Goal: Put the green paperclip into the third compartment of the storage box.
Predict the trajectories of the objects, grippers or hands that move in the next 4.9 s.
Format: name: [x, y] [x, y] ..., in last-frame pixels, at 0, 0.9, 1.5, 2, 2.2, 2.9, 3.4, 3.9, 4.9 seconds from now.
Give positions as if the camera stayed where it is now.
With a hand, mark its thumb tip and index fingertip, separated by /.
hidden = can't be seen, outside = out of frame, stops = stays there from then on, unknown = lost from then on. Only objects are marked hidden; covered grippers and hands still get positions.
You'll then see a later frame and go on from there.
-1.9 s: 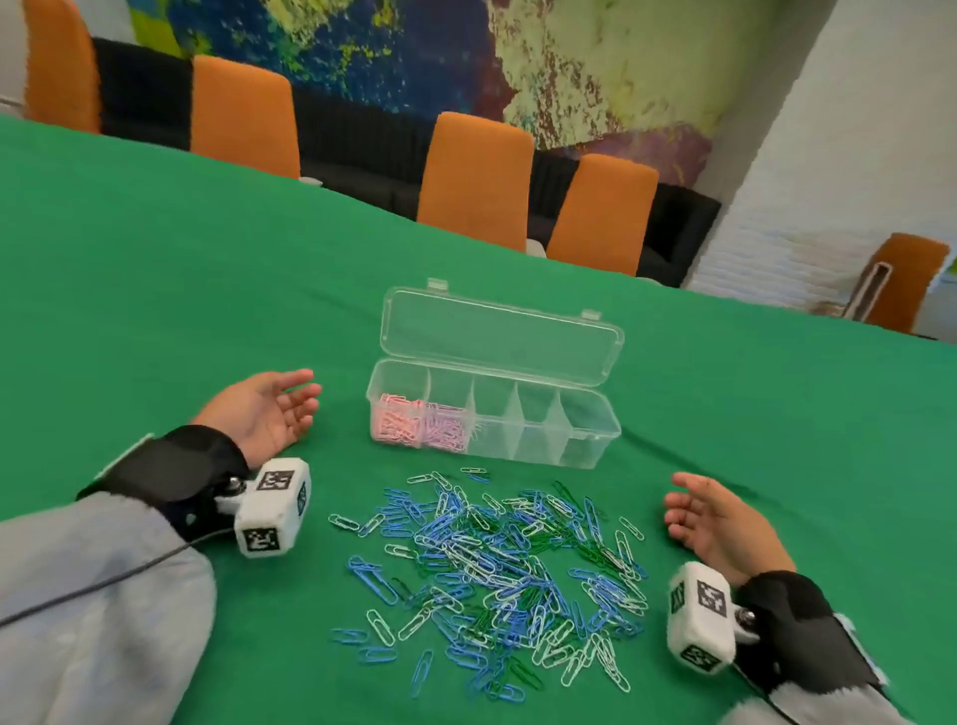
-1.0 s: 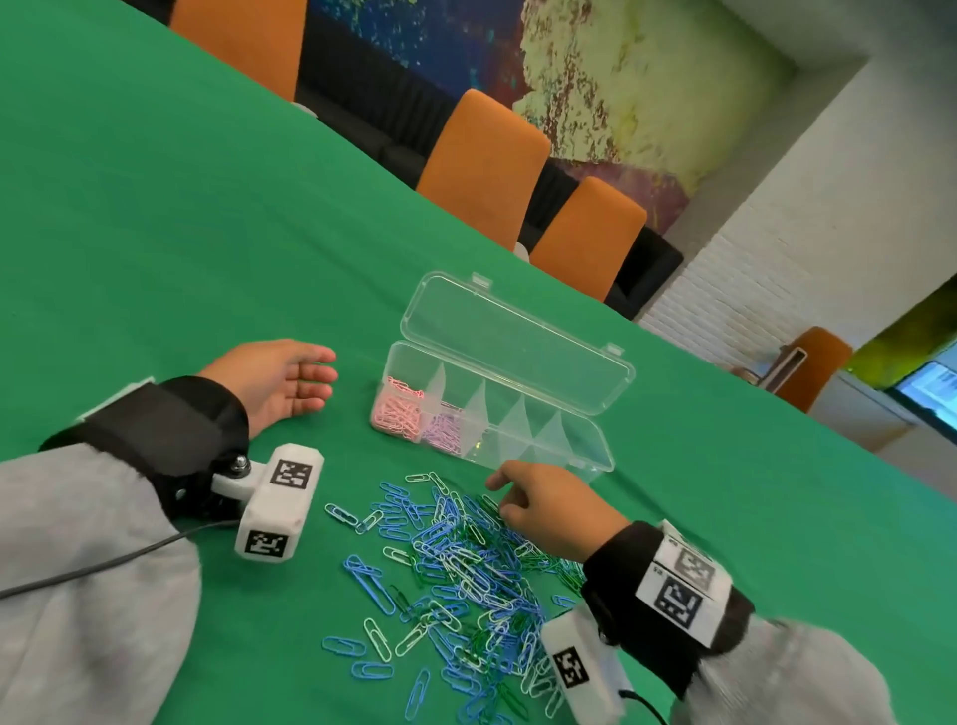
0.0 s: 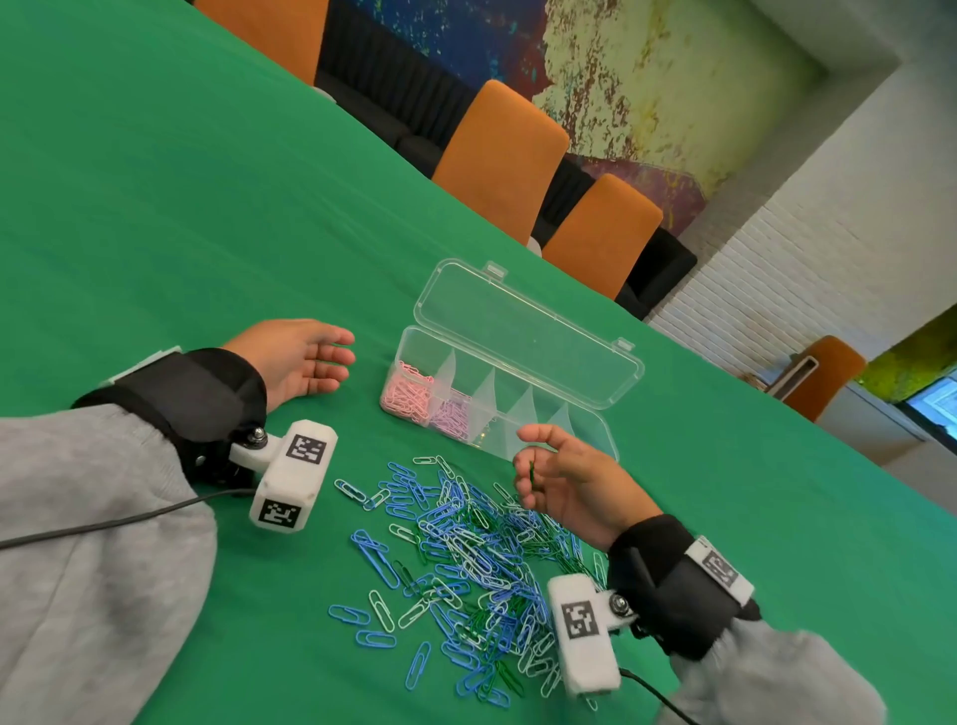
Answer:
green paperclips: [532, 475] hidden hidden [563, 491] [590, 491] [582, 438] hidden hidden hidden
right hand: [530, 471]/[521, 440] [505, 519]/[514, 522] [497, 505]/[504, 511] [553, 480]/[558, 486] [596, 475]/[587, 478] [699, 406]/[631, 393] [548, 427]/[543, 415] [468, 507]/[466, 504] [492, 532]/[498, 518]

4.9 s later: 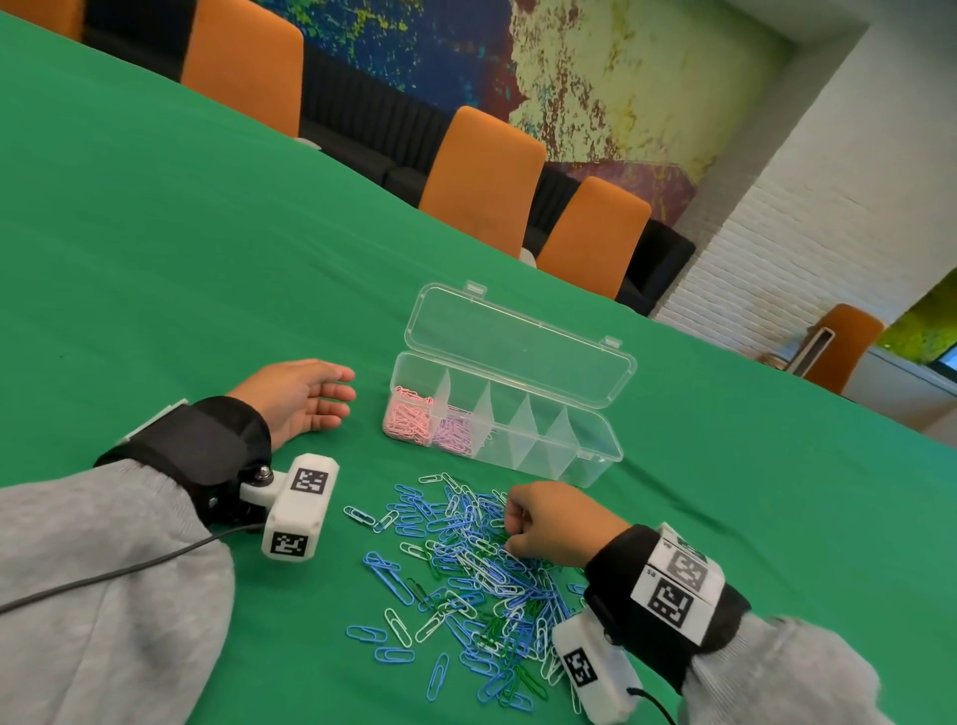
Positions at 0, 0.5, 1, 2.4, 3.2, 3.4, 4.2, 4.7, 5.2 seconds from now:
right hand: [503, 541]/[508, 526] [518, 523]/[516, 524] [566, 490]/[561, 470] [450, 490]/[459, 510] [471, 518]/[480, 528] [515, 487]/[518, 480] [591, 430]/[575, 428] [458, 553]/[464, 560] [422, 585]/[444, 576]

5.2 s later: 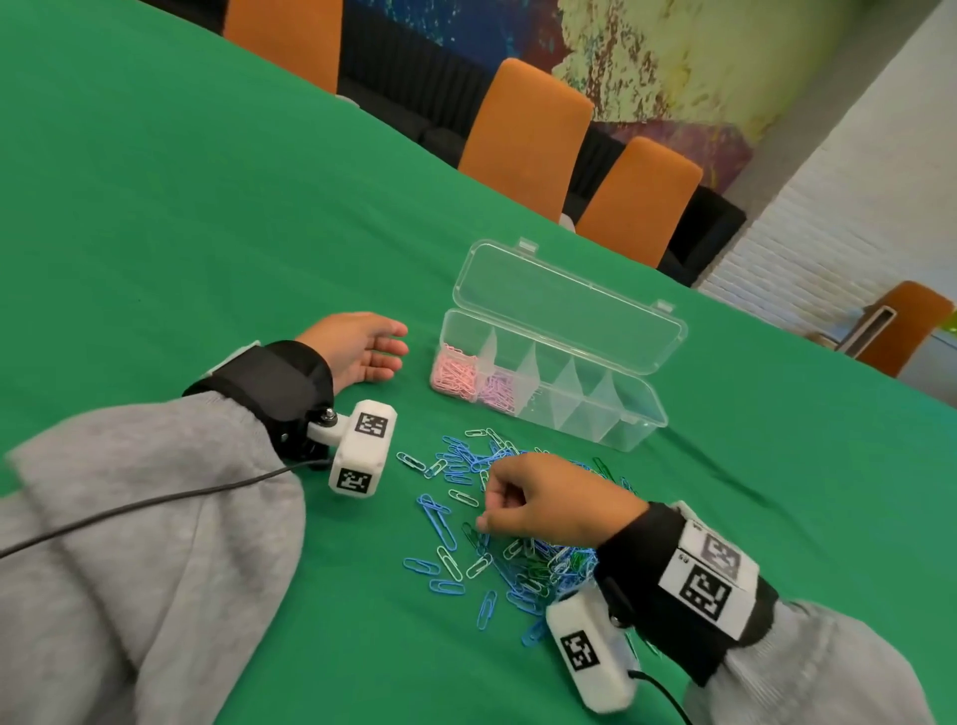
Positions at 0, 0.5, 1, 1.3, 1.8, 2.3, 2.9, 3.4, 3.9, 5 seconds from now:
right hand: [470, 529]/[492, 522] [495, 474]/[513, 469] [424, 464]/[437, 455] [421, 456]/[440, 456] [462, 443]/[472, 458] [498, 485]/[497, 481] [513, 493]/[518, 493] [556, 442]/[552, 452] [523, 520]/[530, 515] [549, 480]/[536, 464]

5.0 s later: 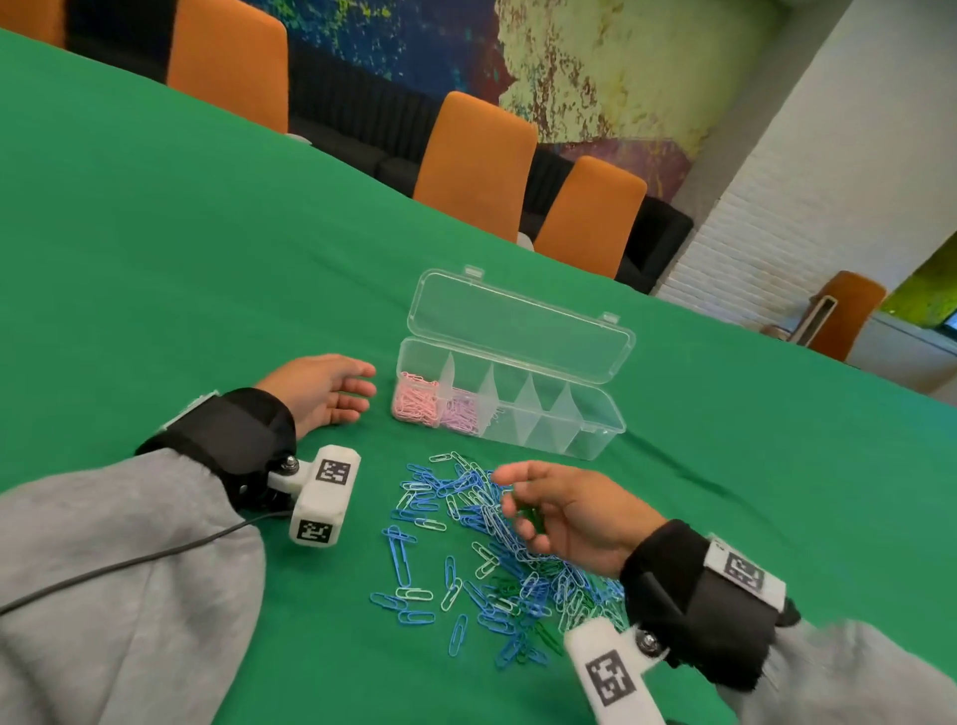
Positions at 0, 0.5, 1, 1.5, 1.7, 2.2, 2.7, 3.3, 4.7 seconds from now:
bunch of green paperclips: [528, 514] hidden hidden hidden hidden [550, 495] hidden hidden [587, 427]
right hand: [511, 499]/[498, 484] [499, 587]/[501, 561] [507, 584]/[515, 569] [505, 555]/[517, 562] [505, 544]/[514, 553] [559, 477]/[545, 472] [472, 610]/[498, 605] [499, 562]/[515, 562] [654, 359]/[627, 347]

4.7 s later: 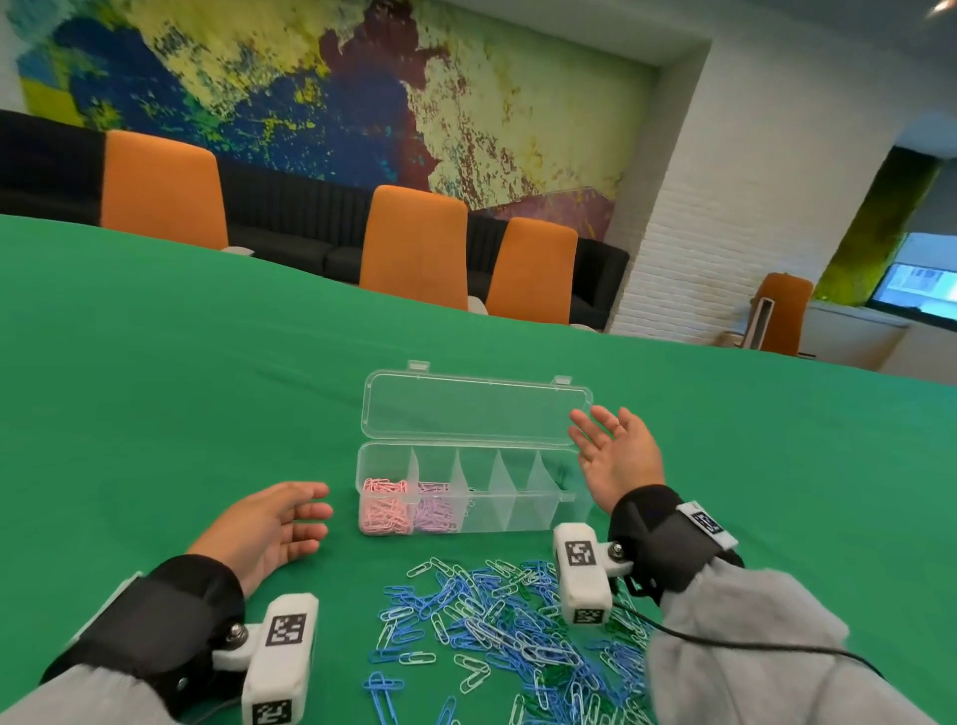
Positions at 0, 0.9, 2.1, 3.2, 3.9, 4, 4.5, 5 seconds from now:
right hand: [613, 413]/[585, 405] [572, 635]/[532, 639] [573, 467]/[556, 464] [524, 569]/[530, 575] [498, 587]/[497, 585] [493, 593]/[491, 586] [491, 574]/[493, 577] [480, 599]/[483, 599]

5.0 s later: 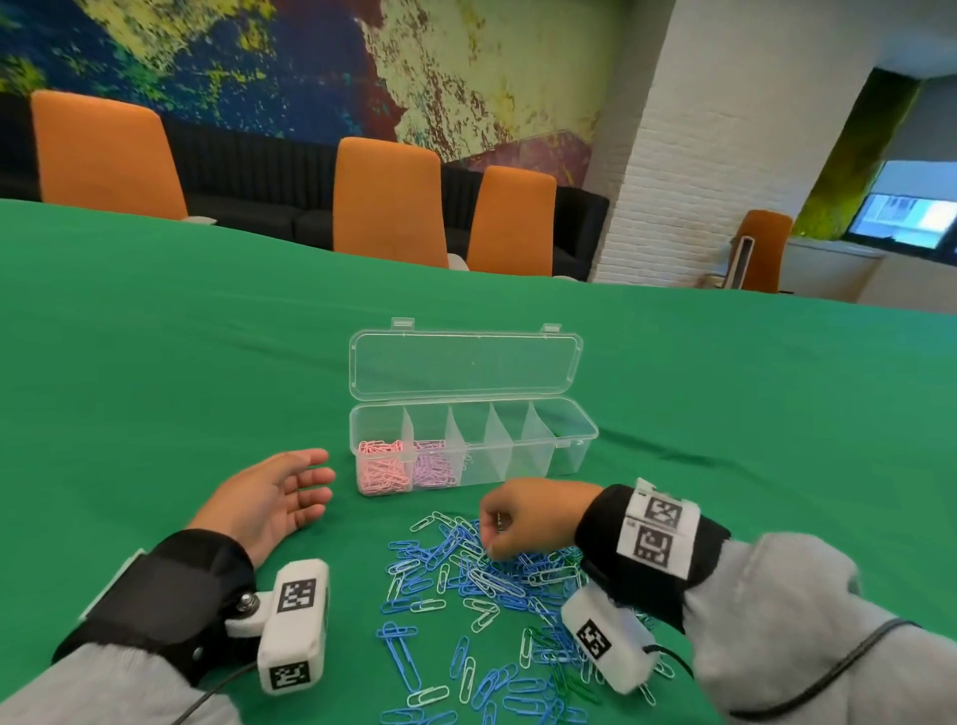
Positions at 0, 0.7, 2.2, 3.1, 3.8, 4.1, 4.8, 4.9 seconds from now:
green paperclip: hidden hidden hidden hidden [551, 495] [561, 475] hidden hidden
left hand: [309, 456]/[329, 457] [308, 455]/[331, 457] [365, 435]/[359, 455] [538, 502]/[544, 505] [537, 501]/[563, 484] [554, 485]/[579, 473] [533, 504]/[531, 501] [536, 503]/[532, 501]
right hand: [485, 543]/[488, 543] [518, 475]/[524, 479] [677, 422]/[672, 432] [679, 437]/[676, 431] stops

